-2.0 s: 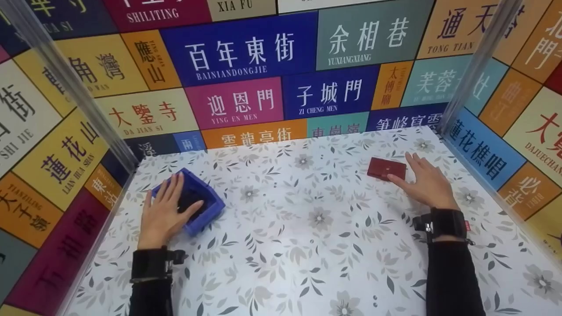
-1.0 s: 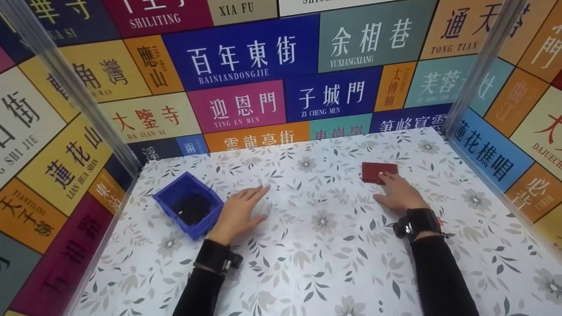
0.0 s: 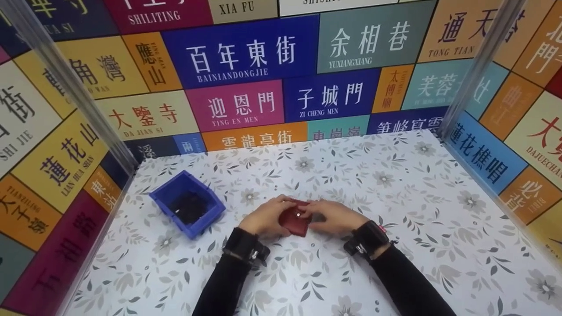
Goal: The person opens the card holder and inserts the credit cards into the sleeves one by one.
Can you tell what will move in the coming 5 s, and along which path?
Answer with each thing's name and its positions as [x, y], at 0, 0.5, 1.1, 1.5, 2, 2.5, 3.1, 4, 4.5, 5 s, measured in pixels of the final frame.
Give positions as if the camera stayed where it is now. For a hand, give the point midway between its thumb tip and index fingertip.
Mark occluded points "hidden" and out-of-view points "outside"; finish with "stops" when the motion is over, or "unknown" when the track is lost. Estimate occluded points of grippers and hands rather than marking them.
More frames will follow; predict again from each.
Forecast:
left hand: [300, 217] [307, 218] [305, 218] [306, 218] [309, 216] [300, 211] [283, 217] [297, 214] [296, 213] unknown
right hand: [310, 218] [307, 211] [331, 205] [343, 206] [335, 209] [337, 209] [340, 207] [341, 200] [324, 209] [324, 209]

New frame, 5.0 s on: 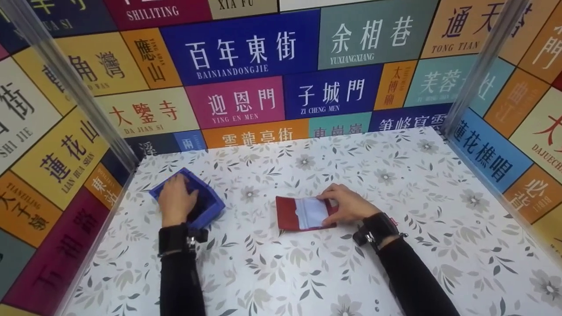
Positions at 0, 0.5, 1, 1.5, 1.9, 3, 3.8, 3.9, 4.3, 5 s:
black credit card: [197, 205] [197, 204] [197, 199] [191, 188] [197, 177] [277, 189] [294, 210] [294, 210] [297, 212] [305, 213]

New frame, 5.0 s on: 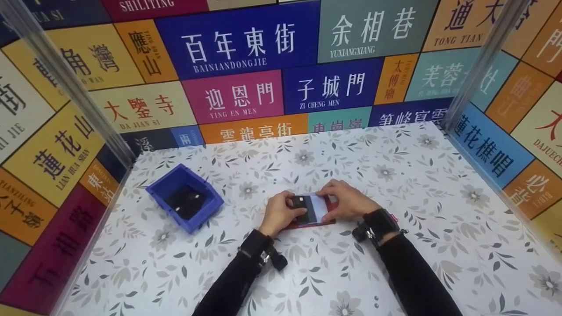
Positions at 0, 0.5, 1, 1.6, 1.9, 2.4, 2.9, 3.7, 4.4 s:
black credit card: [305, 209] [308, 209] [316, 208] stops
left hand: [306, 199] [305, 196] [317, 206] [315, 205] [303, 207] [304, 209] [306, 213] stops
right hand: [324, 204] [324, 204] [324, 205] [324, 204] [324, 204] [324, 200] [324, 195] [322, 192] [323, 190]

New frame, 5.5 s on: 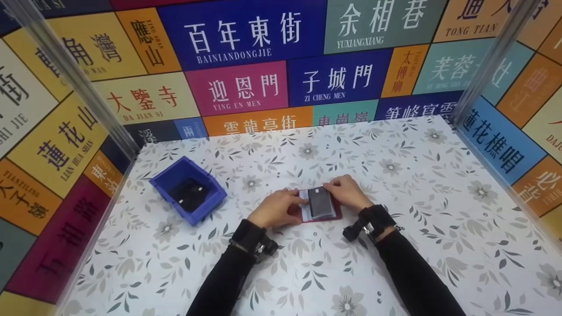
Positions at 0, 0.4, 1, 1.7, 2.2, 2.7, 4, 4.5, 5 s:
black credit card: [321, 202] [320, 202] [302, 200] [295, 207] stops
black credit card: [192, 196] [192, 196] [192, 196] [192, 196] [192, 196] [192, 196] hidden [189, 174] [186, 165]
left hand: [309, 208] [309, 207] [295, 198] [297, 201] [296, 199] [194, 162] [195, 178] [194, 152] [189, 154]
right hand: [331, 186] [328, 188] [311, 189] [315, 202] [326, 200] stops

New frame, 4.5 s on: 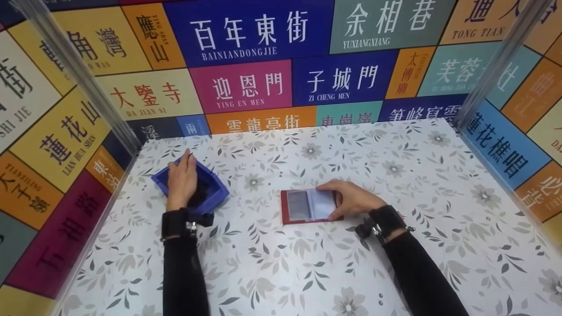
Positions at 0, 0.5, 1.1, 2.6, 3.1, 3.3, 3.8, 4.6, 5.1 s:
black credit card: [192, 171] [190, 162] [233, 164] [317, 181] [338, 161] [345, 157] [352, 152] [321, 173] [318, 188]
left hand: [197, 149] [192, 151] [231, 157] [309, 185] [304, 200] stops
right hand: [329, 200] [328, 201] [328, 201] [321, 170] [340, 156] [349, 151] [357, 144] [330, 161] [323, 175]

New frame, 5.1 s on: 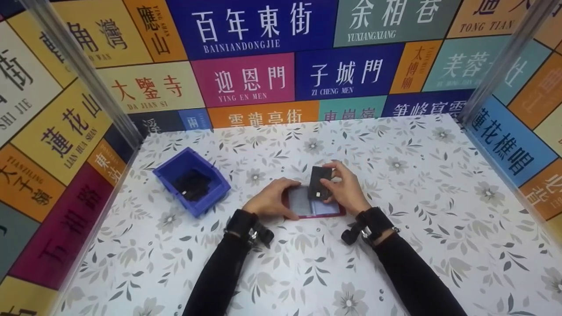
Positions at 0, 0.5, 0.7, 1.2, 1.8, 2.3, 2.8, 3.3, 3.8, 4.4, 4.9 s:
black credit card: [321, 183] [320, 190] [319, 195] [317, 198] [311, 199] [301, 201] stops
left hand: [305, 197] [305, 197] [305, 197] [304, 197] [304, 197] [304, 197] [303, 197] [304, 197] [303, 197] [303, 197] [293, 179]
right hand: [325, 170] [326, 178] [324, 183] [322, 186] [318, 188] [313, 197] [311, 202] [323, 195] [333, 195] stops

